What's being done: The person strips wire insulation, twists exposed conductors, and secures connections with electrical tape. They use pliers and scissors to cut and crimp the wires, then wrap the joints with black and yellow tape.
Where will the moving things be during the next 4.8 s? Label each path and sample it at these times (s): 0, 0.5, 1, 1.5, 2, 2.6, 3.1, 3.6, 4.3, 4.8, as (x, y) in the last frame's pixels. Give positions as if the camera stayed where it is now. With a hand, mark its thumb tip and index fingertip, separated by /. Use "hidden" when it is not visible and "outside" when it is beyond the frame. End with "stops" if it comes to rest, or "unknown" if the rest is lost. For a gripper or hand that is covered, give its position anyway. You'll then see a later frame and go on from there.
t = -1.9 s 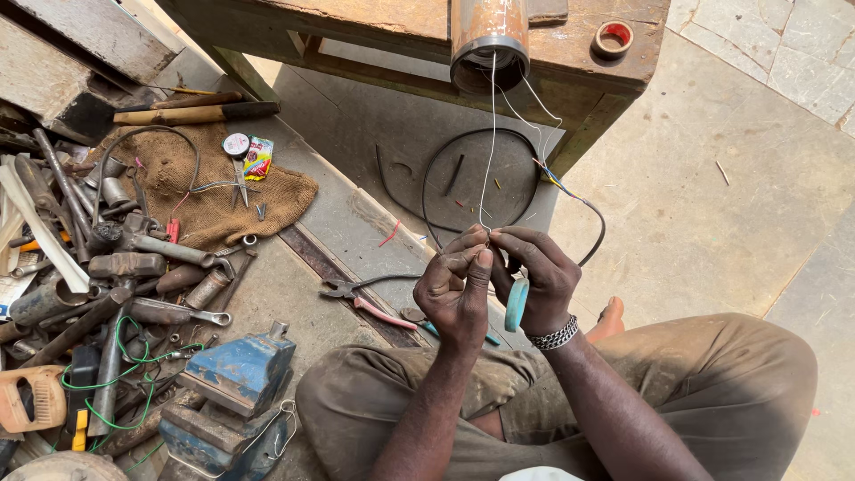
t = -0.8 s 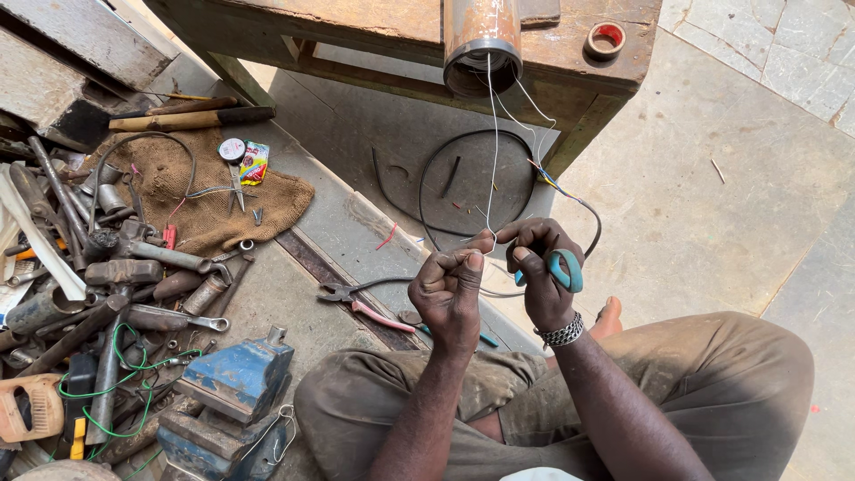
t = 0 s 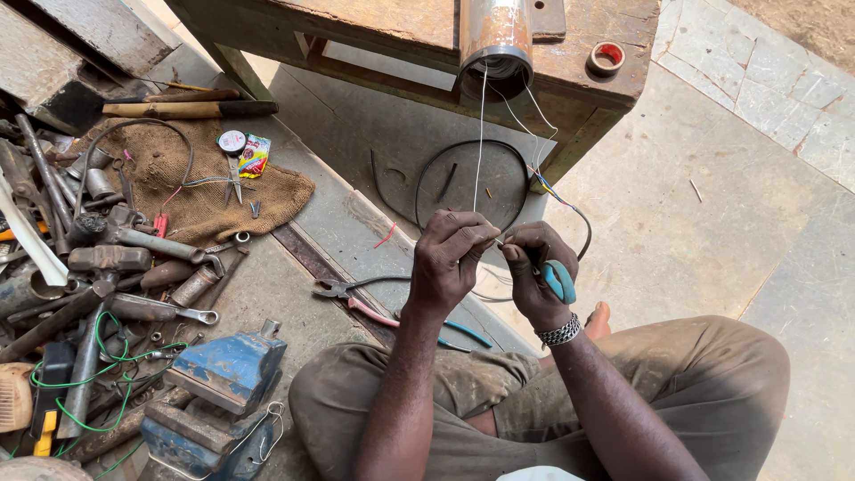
teal-handled scissors: (553, 278) (541, 237) (479, 220) (473, 218) (476, 218) (475, 209) (589, 132) (477, 206) (495, 246) (383, 294)
white motor lead wire: (480, 150) (466, 143) (467, 144) (467, 143) (467, 142) stops
black cable with yellow and blue cores: (585, 222) (585, 222) (585, 222) (585, 222) (585, 222) (585, 222) (585, 222) (585, 222) (585, 222) (555, 267)
left hand: (494, 237)/(495, 227) (476, 217)/(480, 210) (467, 216)/(466, 205) (463, 212)/(466, 206) (466, 216)/(466, 210) (466, 214)/(464, 212) (460, 203)/(464, 200) (466, 210)/(462, 204) (442, 201)/(444, 196) (460, 217)/(458, 213)
right hand: (504, 245)/(510, 243) (546, 231)/(525, 225) (477, 233)/(483, 190) (472, 228)/(473, 202) (475, 226)/(481, 205) (473, 217)/(484, 201) (582, 139)/(591, 105) (476, 218)/(481, 198) (499, 255)/(496, 249) (535, 190)/(547, 172)

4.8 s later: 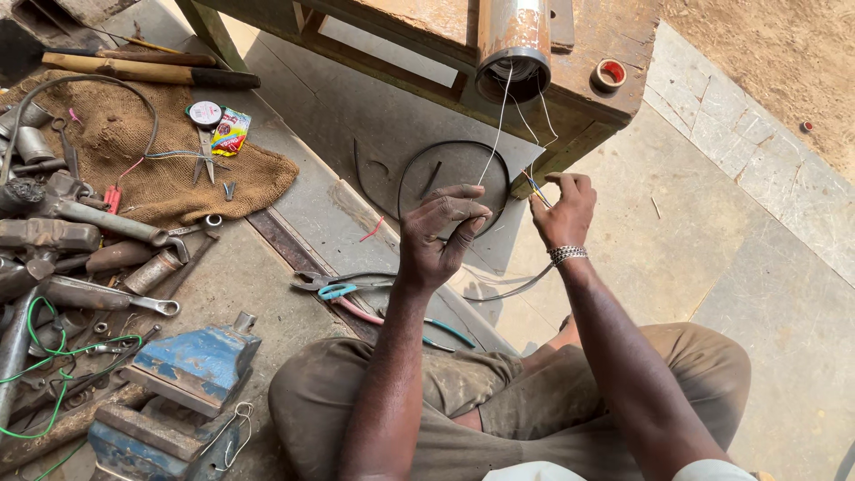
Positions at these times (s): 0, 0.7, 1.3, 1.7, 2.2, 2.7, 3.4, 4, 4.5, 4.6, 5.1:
white motor lead wire: (498, 134) (486, 131) (525, 126) (506, 125) (506, 127) (504, 130) (508, 137) stops
black cable with yellow and blue cores: (545, 271) (672, 267) (582, 244) (620, 231) (592, 214) (594, 213) (596, 210) (597, 207) (605, 206) (614, 204) (605, 209)
left hand: (485, 216)/(483, 212) (536, 213)/(529, 206) (483, 188)/(487, 176) (504, 194)/(505, 177) (519, 203)/(518, 190) (522, 210)/(522, 200) (520, 215)/(527, 202) (526, 214)/(525, 199) (520, 216)/(536, 197) (521, 218)/(537, 199) (518, 212)/(523, 196)
right hand: (535, 194)/(549, 178) (610, 194)/(604, 190) (546, 232)/(545, 219) (550, 207)/(543, 202) (537, 211)/(525, 199) (539, 210)/(527, 202) (539, 211)/(527, 206) (539, 211)/(527, 204) (541, 213)/(530, 207) (543, 213)/(532, 208) (537, 214)/(524, 209)

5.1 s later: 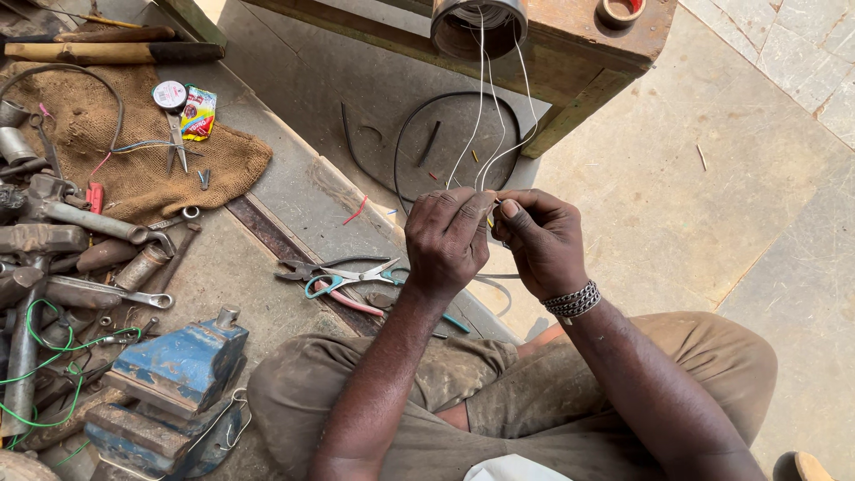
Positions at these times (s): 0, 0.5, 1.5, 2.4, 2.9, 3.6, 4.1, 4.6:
white motor lead wire: (477, 118) (459, 110) (462, 108) (470, 104) (469, 104) (470, 106) (465, 107) (474, 100)
left hand: (484, 208)/(487, 190) (492, 203)/(486, 197) (495, 214)/(489, 206) (489, 209)/(487, 206) (495, 213)/(495, 203) (480, 201)/(484, 207) (483, 213)/(493, 201) (492, 210)/(495, 209)

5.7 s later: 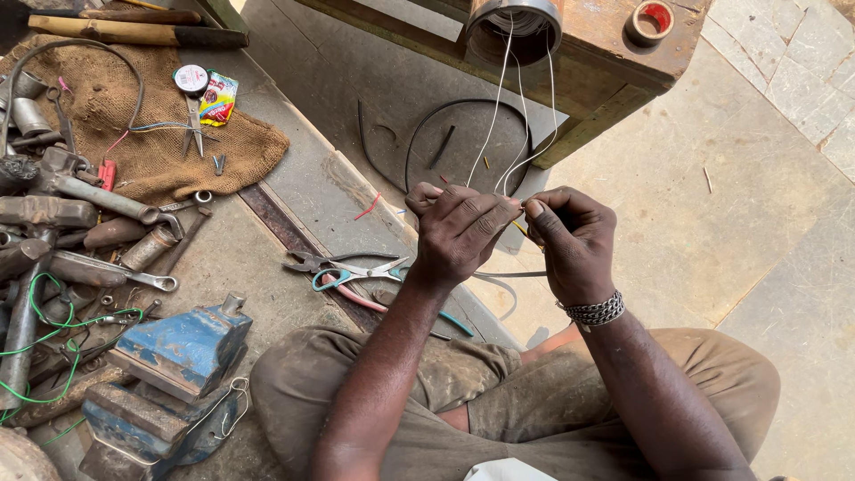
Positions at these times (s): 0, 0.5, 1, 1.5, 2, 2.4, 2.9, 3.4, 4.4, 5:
black cable with yellow and blue cores: (530, 274) (532, 268) (537, 269) (540, 273) (535, 257) (539, 256) (554, 264) (526, 258) (527, 262) (533, 260)
left hand: (517, 213)/(520, 201) (523, 217)/(516, 209) (517, 205)/(516, 205) (508, 209)/(503, 211) (515, 212)/(509, 212) (521, 215)/(511, 216) (524, 228)/(525, 216) (518, 226)/(510, 226) (510, 220)/(503, 222) (515, 233)/(511, 235)
right hand: (534, 207)/(528, 206) (534, 202)/(530, 201) (534, 203)/(531, 203) (530, 202)/(520, 203) (534, 206)/(528, 195) (536, 213)/(531, 201) (540, 230)/(534, 237) (530, 230)/(532, 221) (524, 221)/(522, 213) (531, 237)/(530, 229)

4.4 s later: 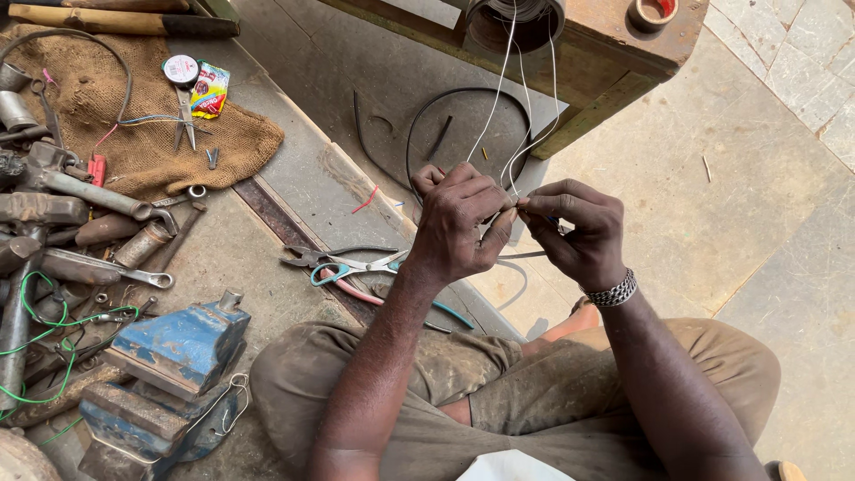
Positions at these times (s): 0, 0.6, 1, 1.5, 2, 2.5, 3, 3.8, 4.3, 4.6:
black cable with yellow and blue cores: (530, 254) (536, 252) (528, 252) (533, 250) (538, 251) (545, 255) (548, 252) (530, 255) (530, 225) (536, 226)
left hand: (513, 212)/(505, 214) (518, 225)/(514, 227) (520, 218)/(514, 220) (525, 222)/(518, 224) (523, 223)/(516, 223) (524, 224)/(517, 222) (528, 230)/(520, 230) (520, 228)/(511, 226) (522, 226)/(510, 229) (523, 228)/(512, 233)
right hand: (526, 212)/(525, 204) (534, 229)/(533, 221) (524, 223)/(528, 210) (529, 225)/(527, 210) (532, 227)/(531, 210) (544, 230)/(538, 220) (551, 232)/(543, 225) (530, 236)/(533, 220) (522, 232)/(527, 220) (533, 238)/(525, 231)

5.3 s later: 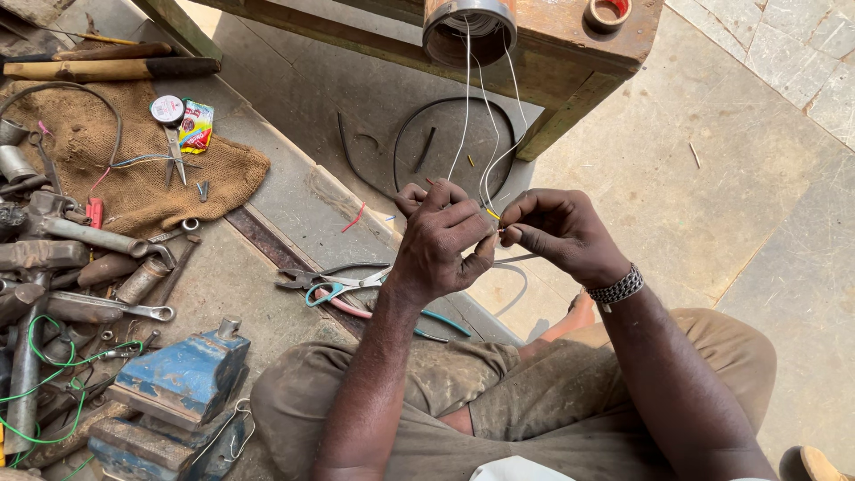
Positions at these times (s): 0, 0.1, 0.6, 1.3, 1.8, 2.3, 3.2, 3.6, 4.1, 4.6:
teal-handled scissors: (354, 285) (354, 285) (354, 285) (354, 285) (354, 285) (354, 285) (354, 285) (333, 289) (286, 265) (289, 257)
white motor lead wire: (468, 104) (465, 104) (465, 104) (466, 106) (459, 107) (449, 123) (454, 120) (471, 104) (470, 92) (460, 102)
black cable with yellow and blue cores: (518, 258) (512, 259) (502, 262) (508, 258) (493, 270) (596, 279) (523, 269) (517, 257) (517, 267) (516, 268)
left hand: (493, 236)/(486, 237) (491, 237)/(485, 235) (490, 234)/(487, 233) (497, 239)/(489, 238) (493, 239)/(481, 234) (483, 230)/(473, 231) (481, 233)/(478, 233) (495, 218)/(489, 228) (501, 222)/(496, 233) (485, 220)/(483, 231)
right hand: (514, 235)/(505, 223) (509, 240)/(504, 225) (501, 237)/(500, 228) (507, 241)/(516, 230) (493, 233)/(504, 231) (433, 346)/(441, 326) (368, 316)/(357, 280) (349, 306)/(349, 285) (304, 283)/(311, 255) (283, 301)/(298, 283)

